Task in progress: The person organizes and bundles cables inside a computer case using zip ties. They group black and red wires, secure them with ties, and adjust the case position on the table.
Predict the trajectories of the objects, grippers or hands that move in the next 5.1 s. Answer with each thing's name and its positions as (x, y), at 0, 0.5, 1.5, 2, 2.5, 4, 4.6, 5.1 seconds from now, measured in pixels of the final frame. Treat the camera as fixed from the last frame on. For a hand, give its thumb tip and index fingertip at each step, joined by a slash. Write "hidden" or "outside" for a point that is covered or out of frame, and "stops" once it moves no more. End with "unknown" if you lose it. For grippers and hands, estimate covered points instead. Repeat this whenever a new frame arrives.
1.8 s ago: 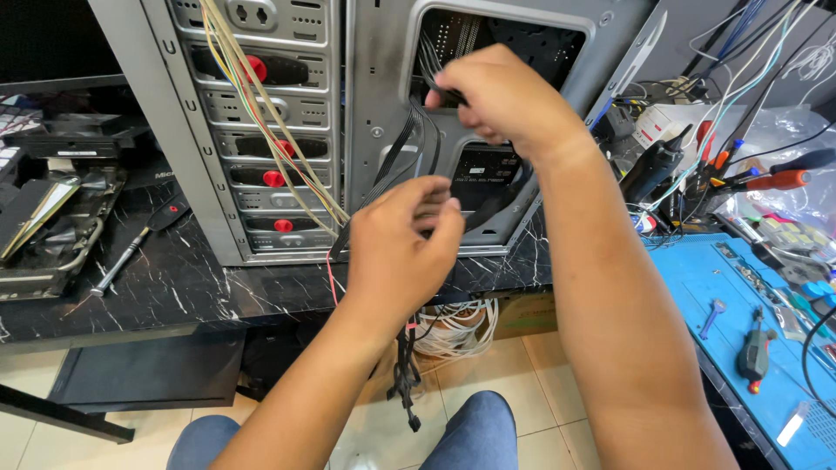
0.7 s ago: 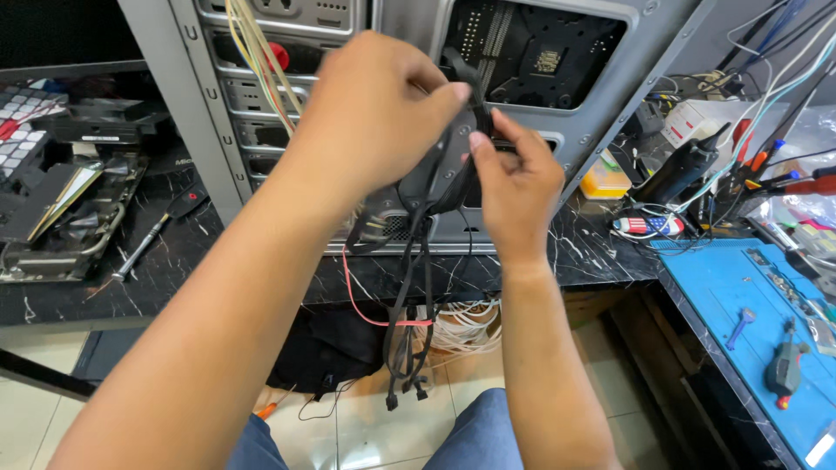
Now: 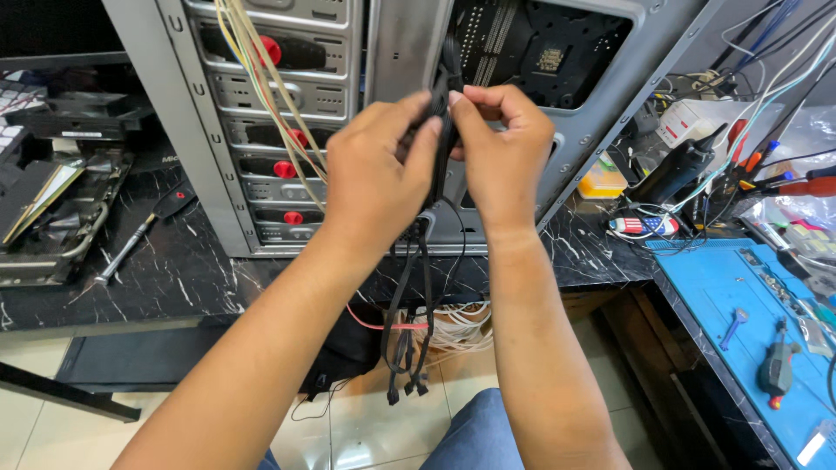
black power cable bundle: (438, 183) (441, 179) (458, 125) (431, 187) (452, 182) (499, 206) (474, 192) (477, 213)
left hand: (434, 132)/(431, 100) (435, 119)/(439, 99) (453, 87)/(436, 72) (429, 183)/(425, 129) (431, 131)/(442, 88) (560, 283)/(578, 204) (536, 200)/(514, 254) (473, 241)/(485, 217)
right hand: (459, 104)/(461, 104) (482, 119)/(477, 109) (405, 181)/(415, 163) (435, 136)/(442, 129) (445, 229)/(441, 217) (480, 203)/(484, 233) (559, 169)/(532, 161) (537, 189)/(544, 167)

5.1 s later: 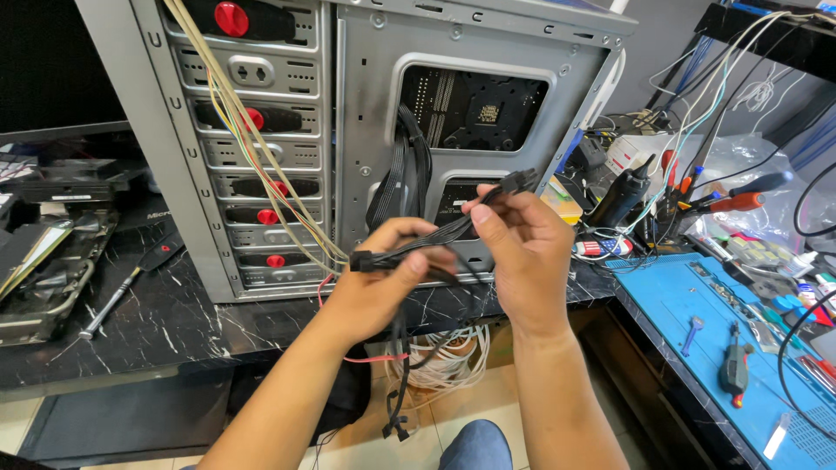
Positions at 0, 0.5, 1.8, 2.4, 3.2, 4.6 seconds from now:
black power cable bundle: (431, 240) (418, 245) (385, 267) (395, 273) (438, 239) (395, 258)
left hand: (428, 263)/(439, 243) (380, 252)/(385, 234) (74, 402)/(89, 391) (314, 447)/(318, 437) (456, 311)/(451, 235) outside
right hand: (477, 216)/(483, 199) (475, 240)/(475, 222) (402, 337)/(405, 334) (409, 397)/(407, 406) (510, 240)/(480, 209) (388, 291)/(401, 294)

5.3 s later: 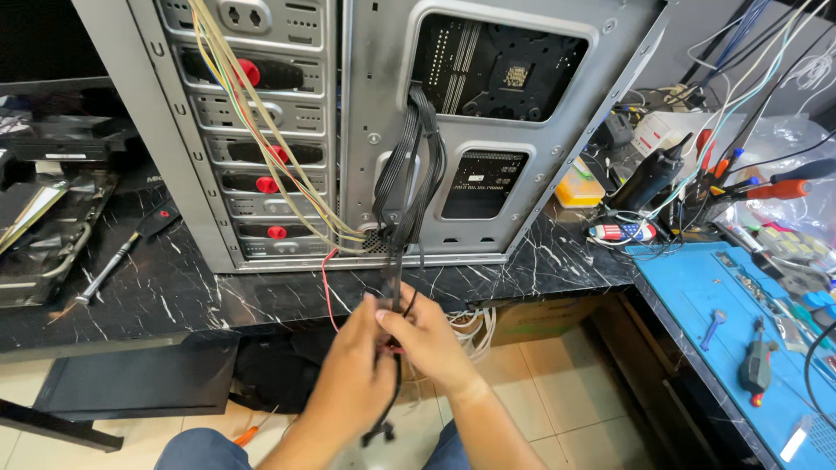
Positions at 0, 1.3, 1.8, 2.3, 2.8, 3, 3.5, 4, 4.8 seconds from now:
red SATA cable: (329, 307) (301, 306) (278, 222) (349, 174) (312, 235) (311, 230) (275, 242) (296, 223) (305, 223)
beige and multicolored wire bundle: (268, 137) (268, 137) (268, 137) (268, 137) (268, 137) (268, 137) (295, 109) (246, 131) (246, 131)
left hand: (386, 360)/(385, 309) (366, 367)/(370, 350) (326, 249)/(329, 242) (368, 203)/(373, 194) (281, 220)/(269, 208) (331, 218)/(315, 199) (359, 151)/(366, 207) (340, 236)/(333, 198) (349, 187)/(344, 173)
right hand: (380, 321)/(379, 293) (451, 301)/(438, 288) (442, 305)/(439, 282) (414, 264)/(420, 249) (395, 208)/(391, 205) (410, 202)/(409, 200) (320, 229)/(324, 220) (324, 195)/(329, 181) (347, 173)/(356, 162)

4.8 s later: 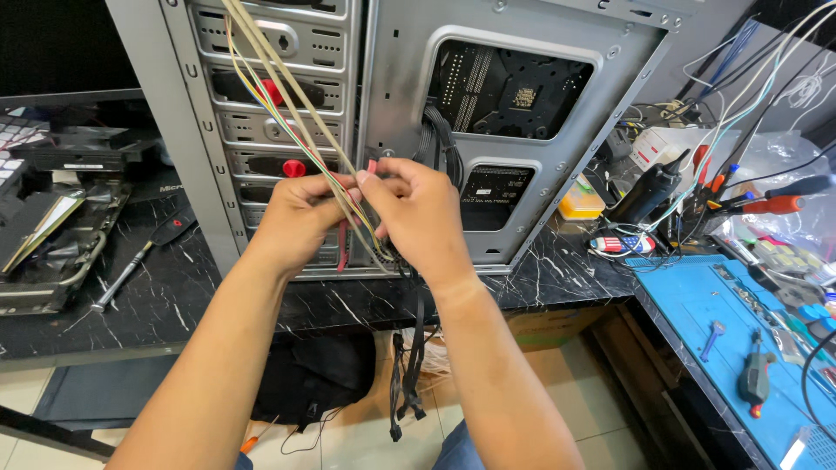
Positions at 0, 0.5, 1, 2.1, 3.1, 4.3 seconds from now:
red SATA cable: (344, 235) (361, 211) (365, 208) (403, 261) (421, 138) (424, 124)
left hand: (364, 198)/(360, 184) (358, 263)/(357, 252) (350, 269)/(355, 261) (347, 235)/(353, 233) (365, 176)/(354, 167) (356, 182)/(363, 178)
right hand: (367, 186)/(373, 174) (376, 167)/(373, 164) (392, 165)/(389, 166) (410, 190)/(409, 178) (494, 160)/(495, 149) (470, 110)/(501, 102)

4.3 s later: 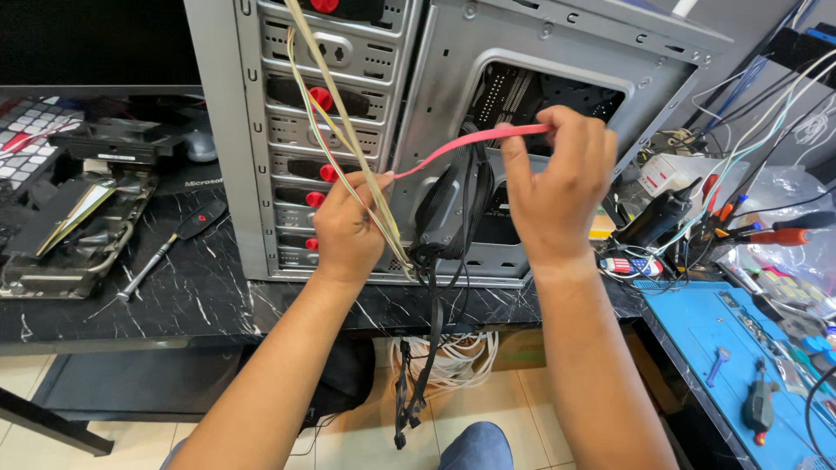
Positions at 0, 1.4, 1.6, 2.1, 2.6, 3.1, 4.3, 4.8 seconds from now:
silver computer case: (418, 131) (418, 131) (418, 131) (418, 131) (418, 131) (418, 131) (436, 127) (439, 138)
red SATA cable: (460, 141) (439, 154) (433, 147) (434, 136) (431, 150) stops
left hand: (387, 191)/(395, 188) (389, 180)/(398, 174) (390, 183)/(400, 173) (405, 171)/(419, 160) (401, 177)/(402, 175) (370, 208)/(371, 194) (155, 5)/(257, 31) (221, 148)/(223, 185)
right hand: (507, 131)/(538, 126) (449, 144)/(486, 113) (456, 125)/(480, 110) (440, 127)/(485, 105) (453, 127)/(475, 125) (465, 148)/(470, 127) (744, 78)/(691, 94) (634, 162)/(603, 153)

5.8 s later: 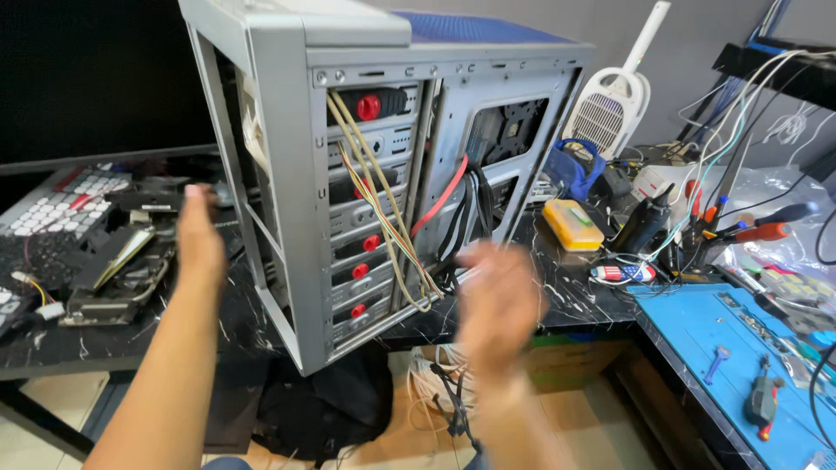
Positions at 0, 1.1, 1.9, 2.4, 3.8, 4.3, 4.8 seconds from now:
silver computer case: (392, 183) (370, 217) (472, 188) (465, 188) (394, 176) (394, 179) (400, 181)
left hand: (193, 195)/(221, 190) (275, 286)/(298, 291) (515, 361)/(475, 293) (340, 160)/(313, 129) (236, 245)/(246, 237) (243, 248)/(232, 220) (247, 246)/(234, 213)
right hand: (475, 268)/(477, 247) (395, 369)/(422, 286) (558, 297)/(544, 267) (554, 312)/(577, 279) (569, 219)/(554, 218) (566, 213)/(549, 210) (573, 221)/(558, 230)

